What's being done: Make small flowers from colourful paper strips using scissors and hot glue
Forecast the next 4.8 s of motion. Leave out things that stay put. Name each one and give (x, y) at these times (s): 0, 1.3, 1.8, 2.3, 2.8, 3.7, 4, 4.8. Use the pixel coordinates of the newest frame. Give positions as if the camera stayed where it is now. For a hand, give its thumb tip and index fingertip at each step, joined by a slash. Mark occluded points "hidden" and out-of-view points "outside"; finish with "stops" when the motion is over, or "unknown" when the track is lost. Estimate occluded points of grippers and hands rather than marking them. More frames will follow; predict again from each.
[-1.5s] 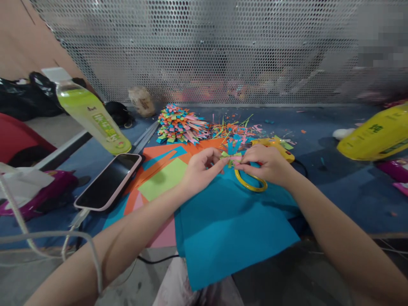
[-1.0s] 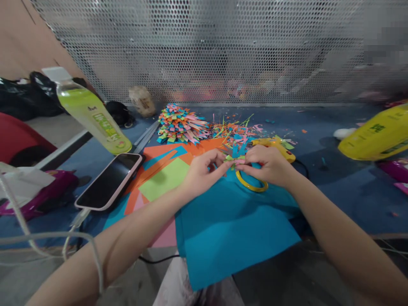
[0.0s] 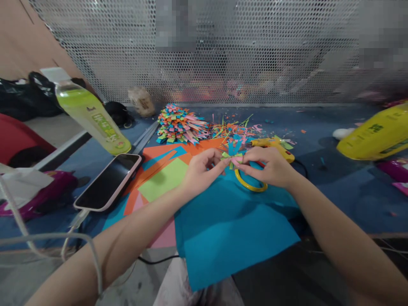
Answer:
small multicoloured paper flower with pink centre: (233, 160) (231, 158) (232, 162) (233, 166) (233, 168) (232, 168) (232, 168) (234, 157)
left hand: (232, 159)/(222, 166) (228, 153)/(220, 163) (232, 159)/(228, 171) (227, 158)/(226, 162) (227, 162)/(228, 167) (227, 160)/(230, 169) (227, 159)/(231, 167) (225, 153)/(224, 162)

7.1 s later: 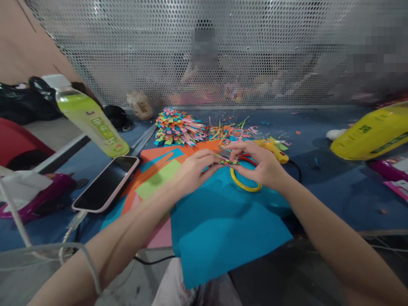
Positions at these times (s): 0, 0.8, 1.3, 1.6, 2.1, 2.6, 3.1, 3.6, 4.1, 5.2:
small multicoloured paper flower with pink centre: (228, 158) (226, 158) (230, 152) (231, 153) (232, 149) (227, 155) (230, 149) (226, 154) (231, 147) (227, 152)
left hand: (220, 167)/(223, 164) (220, 161)/(218, 165) (217, 157)/(214, 149) (217, 156)/(214, 148) (224, 163)/(220, 150) (229, 169)/(223, 160) (228, 168)/(223, 155) (230, 166)/(220, 159) (228, 169)/(227, 158) (225, 168)/(220, 156)
right hand: (233, 165)/(225, 149) (231, 162)/(229, 151) (233, 157)/(239, 156) (233, 157)/(238, 156) (235, 153)/(236, 154) (231, 160)/(235, 157) (232, 156)/(238, 154) (230, 159)/(235, 157) (234, 153)/(240, 152) (231, 159)/(238, 157)

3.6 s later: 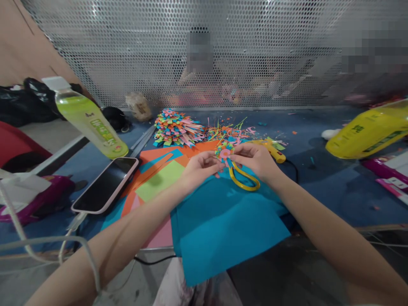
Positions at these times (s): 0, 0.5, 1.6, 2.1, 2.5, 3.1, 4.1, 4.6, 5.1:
small multicoloured paper flower with pink centre: (225, 154) (230, 147) (226, 152) (226, 153) (235, 142) (236, 141) (239, 138) stops
left hand: (229, 166)/(219, 159) (226, 169)/(225, 157) (224, 167)/(219, 156) (227, 170)/(222, 156) (227, 175)/(228, 158) (222, 184)/(237, 164) (222, 183)/(241, 173) (218, 188)/(242, 169) (218, 191)/(242, 169)
right hand: (229, 159)/(234, 157) (233, 153)/(239, 152) (230, 159)/(237, 157) (230, 157)/(236, 156) (238, 146)/(241, 147) (240, 144)/(243, 146) (243, 142)/(247, 143) stops

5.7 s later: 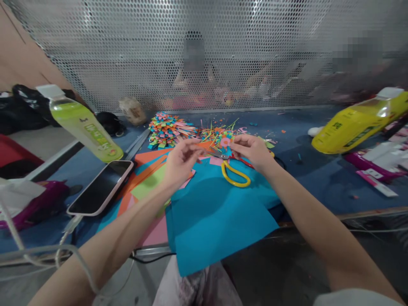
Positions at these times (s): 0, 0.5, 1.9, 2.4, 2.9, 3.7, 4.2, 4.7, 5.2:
small multicoloured paper flower with pink centre: (225, 142) (217, 151) (217, 155) (212, 161) (207, 167) stops
left hand: (206, 153)/(204, 143) (219, 164)/(213, 155) (211, 159)/(209, 141) (217, 176)/(224, 157) (208, 159)/(208, 146) (210, 158)/(207, 143) (207, 156)/(204, 145) (206, 157)/(206, 146) (208, 159)/(207, 149)
right hand: (228, 145)/(232, 147) (221, 154)/(225, 153) (226, 146)/(224, 150) (248, 135)/(242, 133) (226, 174)/(220, 176) (225, 157)/(223, 157) (238, 137)/(239, 139) (237, 141)/(236, 136) (242, 133)/(243, 141)

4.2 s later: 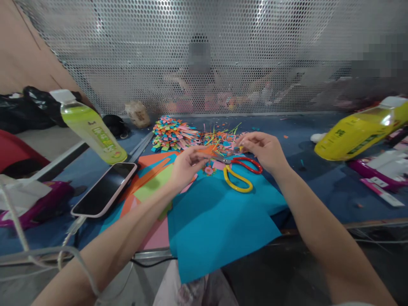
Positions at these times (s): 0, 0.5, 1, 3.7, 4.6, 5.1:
right hand: (240, 143)/(241, 145) (239, 146)/(238, 141) (244, 138)/(245, 146) (247, 145)/(256, 154) (224, 163)/(223, 169) (243, 142)/(242, 137)

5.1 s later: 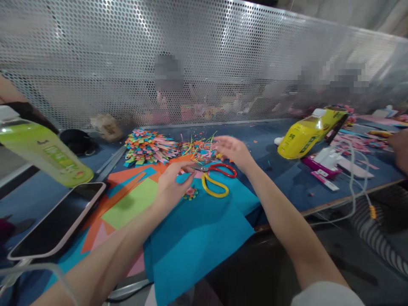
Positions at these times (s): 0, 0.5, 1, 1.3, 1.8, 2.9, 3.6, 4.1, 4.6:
small multicoloured paper flower with pink centre: (190, 193) (190, 193) (190, 193) (193, 194) (194, 200) (198, 174) stops
left hand: (192, 173)/(193, 165) (197, 177)/(200, 172) (197, 180)/(198, 169) (193, 188)/(195, 181) (191, 186)/(197, 179) (190, 167)/(185, 163) (185, 163)/(187, 161) (198, 176)/(194, 169) (200, 177)/(196, 167)
right hand: (214, 150)/(214, 145) (197, 178)/(195, 170) (216, 155)/(216, 152) (279, 195)/(264, 192) (204, 178)/(202, 176) (200, 182)/(198, 171) (202, 170)/(204, 167) (201, 178)/(198, 169) (200, 178)/(202, 175)

